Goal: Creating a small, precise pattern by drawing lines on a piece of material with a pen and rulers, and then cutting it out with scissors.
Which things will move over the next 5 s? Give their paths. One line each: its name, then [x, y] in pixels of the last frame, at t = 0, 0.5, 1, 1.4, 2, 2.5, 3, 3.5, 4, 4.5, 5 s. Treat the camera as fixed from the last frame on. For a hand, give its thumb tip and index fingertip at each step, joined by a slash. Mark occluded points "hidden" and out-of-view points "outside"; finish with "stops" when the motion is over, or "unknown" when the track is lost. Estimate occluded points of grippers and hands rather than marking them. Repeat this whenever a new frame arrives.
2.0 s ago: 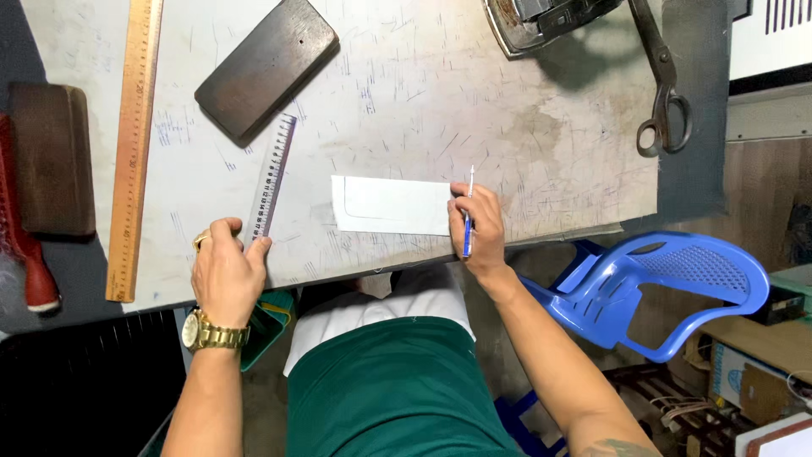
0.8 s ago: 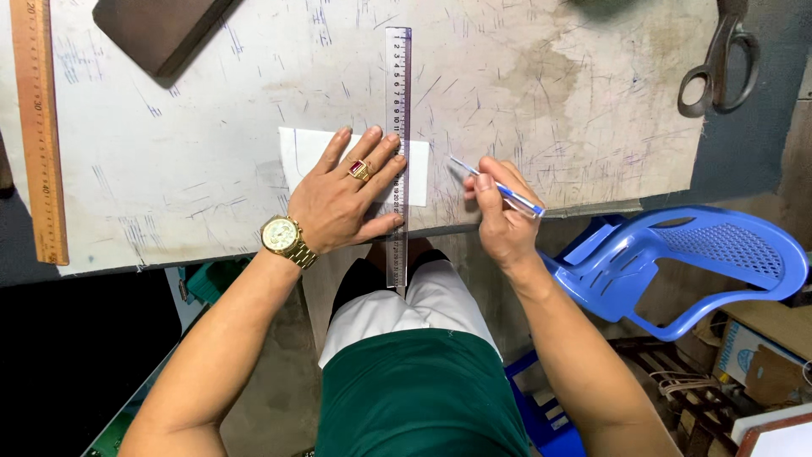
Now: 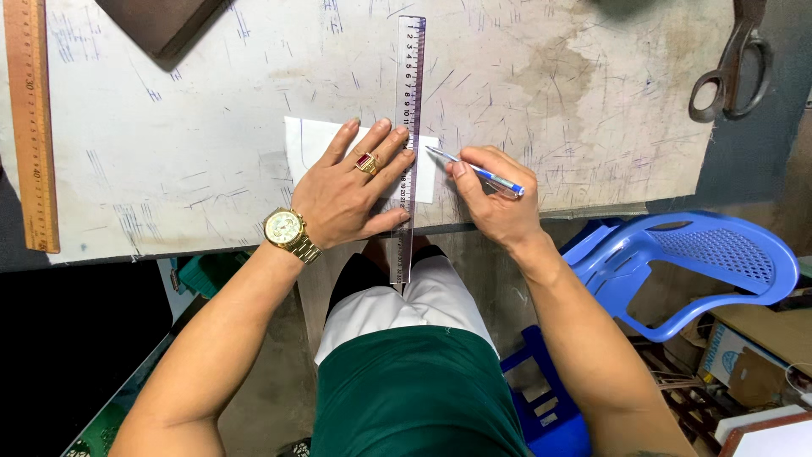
clear straight ruler: [407, 152] [407, 151] [407, 151] [407, 150] [407, 151] [408, 150] [406, 151] [260, 119] [245, 139] [225, 129] [209, 158]
white piece of material: [362, 161] [362, 160] [362, 161] [362, 161] [362, 162] [362, 160] [360, 160] [376, 159] [358, 108] [413, 93] [414, 97]
blue pen: [476, 170] [467, 166] [462, 162] [458, 164] [455, 168] [465, 130] [462, 128] [529, 173] [475, 127] [517, 86] outside
left hand: [410, 214]/[415, 149] [412, 213]/[415, 150] [412, 213]/[415, 150] [412, 211]/[413, 150] [411, 213]/[414, 150] [411, 213]/[412, 150] [409, 213]/[411, 151] [363, 159]/[377, 112] [373, 136]/[361, 134] [234, 171]/[214, 134] outside
right hand: [453, 163]/[456, 155] [447, 157]/[448, 153] [442, 153]/[443, 149] [438, 157]/[438, 151] [437, 160]/[434, 154] [446, 134]/[439, 132] [441, 133]/[432, 128] [511, 163]/[508, 146] [419, 129]/[441, 113] [486, 87]/[497, 74] outside

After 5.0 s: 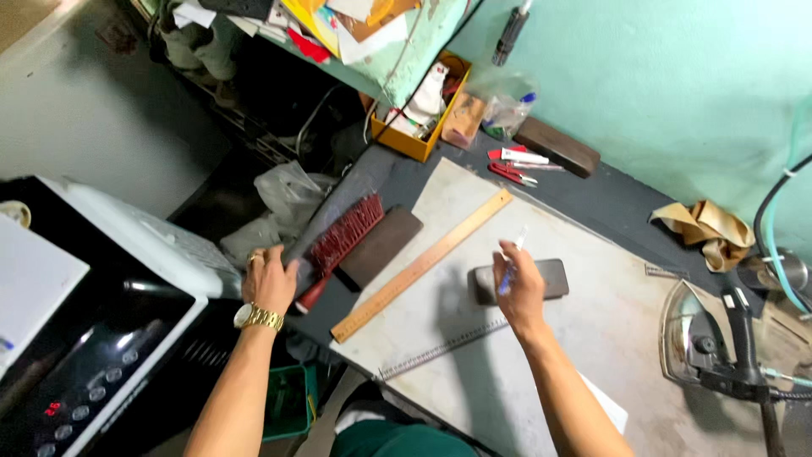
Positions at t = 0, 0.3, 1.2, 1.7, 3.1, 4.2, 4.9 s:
clear straight ruler: [447, 347] [447, 347] [447, 347] [514, 276] [608, 320] stops
white piece of material: [606, 406] [606, 406] [606, 406] [606, 406] [602, 398] [619, 404] [593, 397]
blue pen: [511, 267] [417, 145] [650, 435] outside outside outside outside
clear curved ruler: [317, 228] [342, 197] [502, 361] [639, 452] [587, 399] [598, 427] [562, 378]
left hand: [296, 263]/[282, 249] [287, 263]/[279, 271] [381, 271]/[393, 264] [537, 248]/[545, 224] [597, 417]/[595, 393] [570, 396]/[616, 398] [559, 384]/[551, 356]
right hand: [496, 258]/[500, 247] [421, 147]/[417, 135] [617, 420]/[632, 429] outside outside outside outside

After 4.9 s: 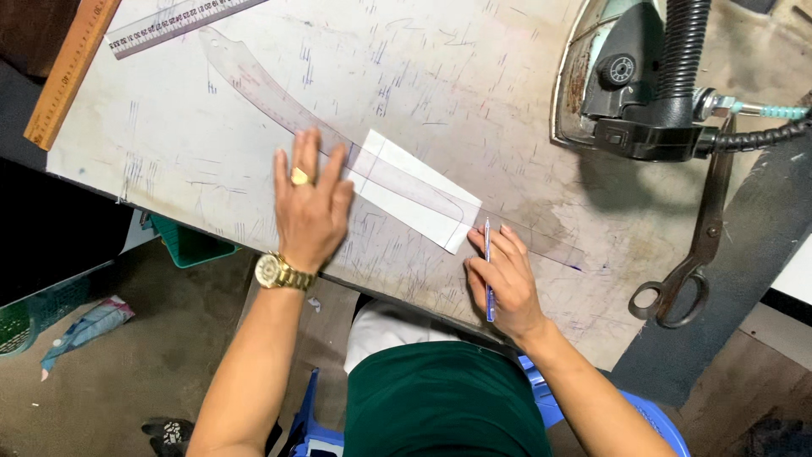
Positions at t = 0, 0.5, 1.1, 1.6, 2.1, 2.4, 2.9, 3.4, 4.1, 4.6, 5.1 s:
blue pen: [488, 270] [485, 271] [483, 268] [515, 282] [505, 285] stops
clear curved ruler: [381, 171] [360, 157] [362, 157] [391, 180] [399, 187] [396, 184] [396, 178] [392, 175] stops
left hand: [349, 178]/[343, 140] [243, 74]/[217, 35] [291, 101]/[276, 64] [409, 234]/[409, 204] [407, 224]/[404, 193] [407, 223]/[406, 190] [411, 222]/[412, 189] [413, 224]/[416, 191] stops
right hand: [466, 264]/[466, 262] [465, 266]/[467, 262] [460, 264]/[463, 263] [489, 272]/[491, 275] [483, 272]/[483, 273] stops

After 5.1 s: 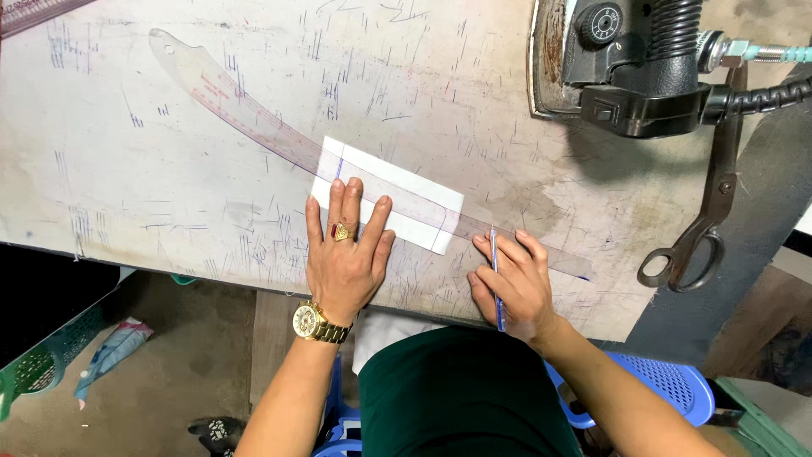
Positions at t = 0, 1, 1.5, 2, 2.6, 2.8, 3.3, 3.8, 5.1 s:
blue pen: [496, 279] [496, 280] [496, 280] [494, 279] [460, 170] [475, 226] [473, 247] [473, 246] [355, 144]
clear curved ruler: [358, 179] [358, 179] [357, 179] [354, 176] [338, 176] [339, 176] [345, 175] [345, 175] [333, 175]
left hand: [391, 231]/[390, 197] [392, 230]/[391, 197] [392, 230]/[391, 197] [404, 228]/[397, 199] [400, 239]/[401, 204] [397, 238]/[398, 203] [396, 237]/[402, 203] [397, 236]/[402, 205] [396, 238]/[392, 218]
right hand: [468, 271]/[474, 273] [469, 271]/[474, 272] [469, 271]/[474, 273] [469, 268]/[471, 270] [430, 167]/[420, 165] [451, 217]/[446, 209] [454, 239]/[454, 238] [455, 238]/[455, 237] [330, 147]/[328, 153]

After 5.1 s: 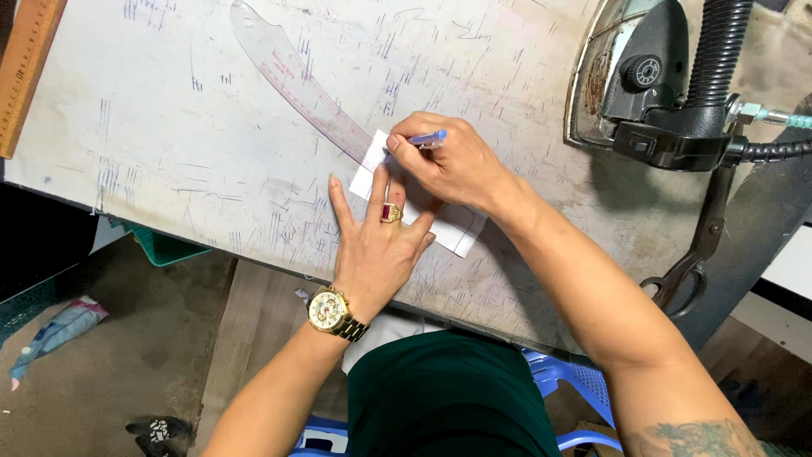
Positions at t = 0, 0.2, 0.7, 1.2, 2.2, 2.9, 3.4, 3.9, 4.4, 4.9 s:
white piece of material: [417, 194] [418, 194] [419, 193] [421, 194] [425, 193] [425, 193] [425, 193] [425, 193] [425, 193] [372, 182]
blue pen: [419, 141] [422, 139] [434, 149] [461, 171] [537, 192] [506, 288] [539, 301] [588, 363] [553, 260] [547, 251]
clear curved ruler: [381, 168] [391, 167] [468, 171] [586, 195] [614, 332] outside outside outside [95, 91] hidden
left hand: [431, 235]/[428, 216] [432, 236]/[428, 216] [434, 234]/[429, 214] [435, 233]/[436, 205] [426, 257]/[428, 221] [413, 254]/[419, 227] [356, 250]/[369, 232] [306, 227]/[318, 219] [242, 61]/[249, 26] [347, 222]/[365, 198]
right hand: [396, 139]/[391, 145] [402, 141]/[398, 148] [414, 152]/[418, 162] [447, 172]/[450, 187] [523, 191]/[515, 172] [504, 294]/[506, 288] [546, 304]/[546, 293] [587, 354]/[604, 336] [552, 283]/[556, 261] [650, 302]/[663, 291]

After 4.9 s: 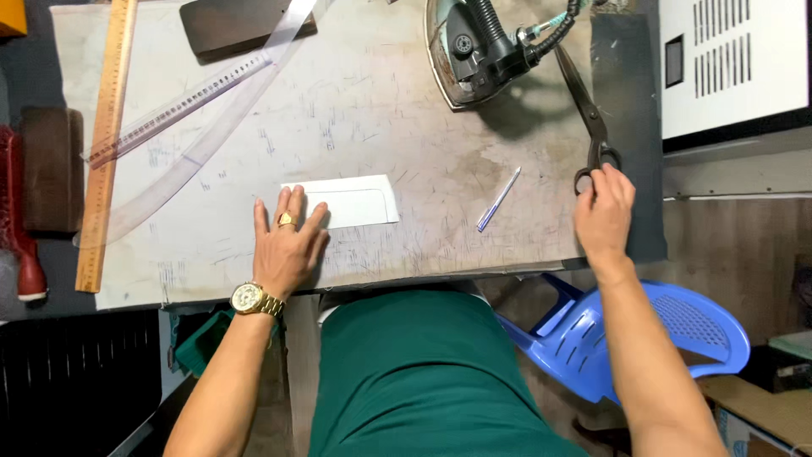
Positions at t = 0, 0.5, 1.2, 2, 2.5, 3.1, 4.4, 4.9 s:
clear curved ruler: [216, 137] [216, 137] [34, 165] outside outside hidden hidden hidden
large metal scissors: [594, 122] [574, 141] [348, 143] [295, 121] [240, 99] [368, 146] [378, 272] [369, 266]
left hand: [330, 229]/[334, 206] [519, 229]/[535, 217] [11, 221]/[2, 194] outside outside [291, 218]/[297, 199] [336, 214]/[341, 186] [335, 215]/[340, 188]
right hand: [581, 188]/[584, 176] [578, 193]/[575, 186] [374, 200]/[384, 199] outside [37, 107]/[7, 82] [395, 213]/[394, 200] [383, 329]/[388, 331] [370, 320]/[377, 327]

